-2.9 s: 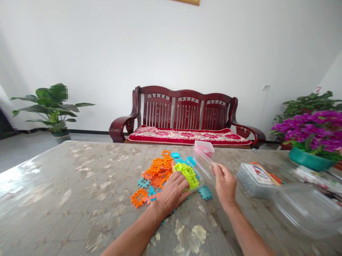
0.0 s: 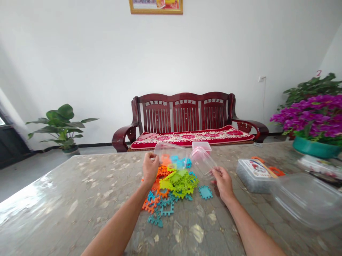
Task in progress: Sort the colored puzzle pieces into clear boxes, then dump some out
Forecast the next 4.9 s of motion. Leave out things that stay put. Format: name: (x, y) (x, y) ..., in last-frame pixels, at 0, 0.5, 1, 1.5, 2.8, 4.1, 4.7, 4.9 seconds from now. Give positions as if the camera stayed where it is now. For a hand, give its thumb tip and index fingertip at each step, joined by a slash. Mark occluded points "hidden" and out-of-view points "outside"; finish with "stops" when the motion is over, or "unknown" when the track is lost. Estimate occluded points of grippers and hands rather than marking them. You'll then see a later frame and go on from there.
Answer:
clear plastic box: (170, 155) (179, 175) (181, 177) (180, 172) (181, 182) (224, 162) (223, 158) (223, 158)
clear plastic lid: (204, 162) (188, 162) (182, 172) (180, 169) (181, 178) (224, 160) (223, 156) (223, 156)
bunch of lime green puzzle pieces: (180, 183) (180, 183) (180, 183) (180, 183) (180, 183) (180, 183) (179, 176) (176, 175)
pile of orange and blue puzzle pieces: (160, 195) (160, 195) (160, 195) (160, 195) (160, 195) (160, 195) (156, 182) (154, 181)
left hand: (158, 156)/(156, 157) (166, 164)/(167, 165) (165, 162)/(168, 166) (163, 165)/(164, 163) (169, 165)/(173, 164) (181, 178)/(183, 175) (186, 198)/(191, 185) (182, 192)/(184, 181)
right hand: (213, 169)/(213, 169) (205, 177)/(201, 172) (190, 190)/(185, 185) (199, 175)/(200, 164) (192, 181)/(191, 167) (226, 166)/(221, 170) (218, 176)/(214, 169) (219, 175)/(216, 166)

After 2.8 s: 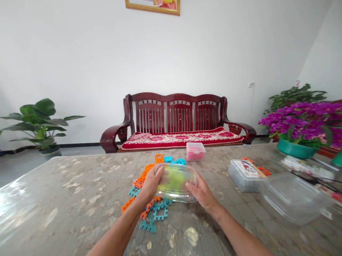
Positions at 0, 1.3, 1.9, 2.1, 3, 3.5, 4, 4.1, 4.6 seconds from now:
clear plastic box: (175, 183) (217, 163) (217, 159) stops
clear plastic lid: (175, 180) (217, 160) (217, 157) stops
bunch of lime green puzzle pieces: (172, 183) (172, 183) (173, 178) (170, 176) (156, 174) (167, 169) stops
pile of orange and blue puzzle pieces: (151, 196) (151, 196) (150, 184) (146, 184) (147, 192) (151, 188) (155, 182) stops
left hand: (164, 166)/(168, 166) (176, 180)/(177, 177) (180, 200)/(185, 186) (175, 194)/(178, 183) (131, 170)/(127, 164) (156, 157)/(156, 157) (164, 156)/(160, 155) (164, 156)/(161, 156) (171, 161)/(171, 164)
right hand: (187, 183)/(186, 168) (219, 166)/(214, 171) (211, 177)/(207, 170) (212, 176)/(210, 167) (206, 176)/(201, 173) (197, 176)/(194, 174) stops

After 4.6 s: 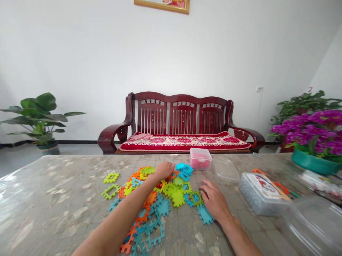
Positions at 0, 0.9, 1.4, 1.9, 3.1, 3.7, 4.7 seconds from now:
pile of orange and blue puzzle pieces: (154, 196) (155, 198) (152, 202) (153, 196) (162, 190) (158, 191) (158, 191)
left hand: (173, 169)/(173, 172) (189, 179)/(190, 177) outside/(158, 214) (164, 209)/(161, 211) (154, 194)/(160, 183) (158, 201)/(163, 189) (158, 201)/(164, 190)
right hand: (203, 190)/(198, 189) (205, 190)/(198, 189) (204, 189)/(199, 189) (204, 189)/(199, 189) (210, 188)/(202, 184) (248, 184)/(252, 173) (247, 188)/(252, 180)

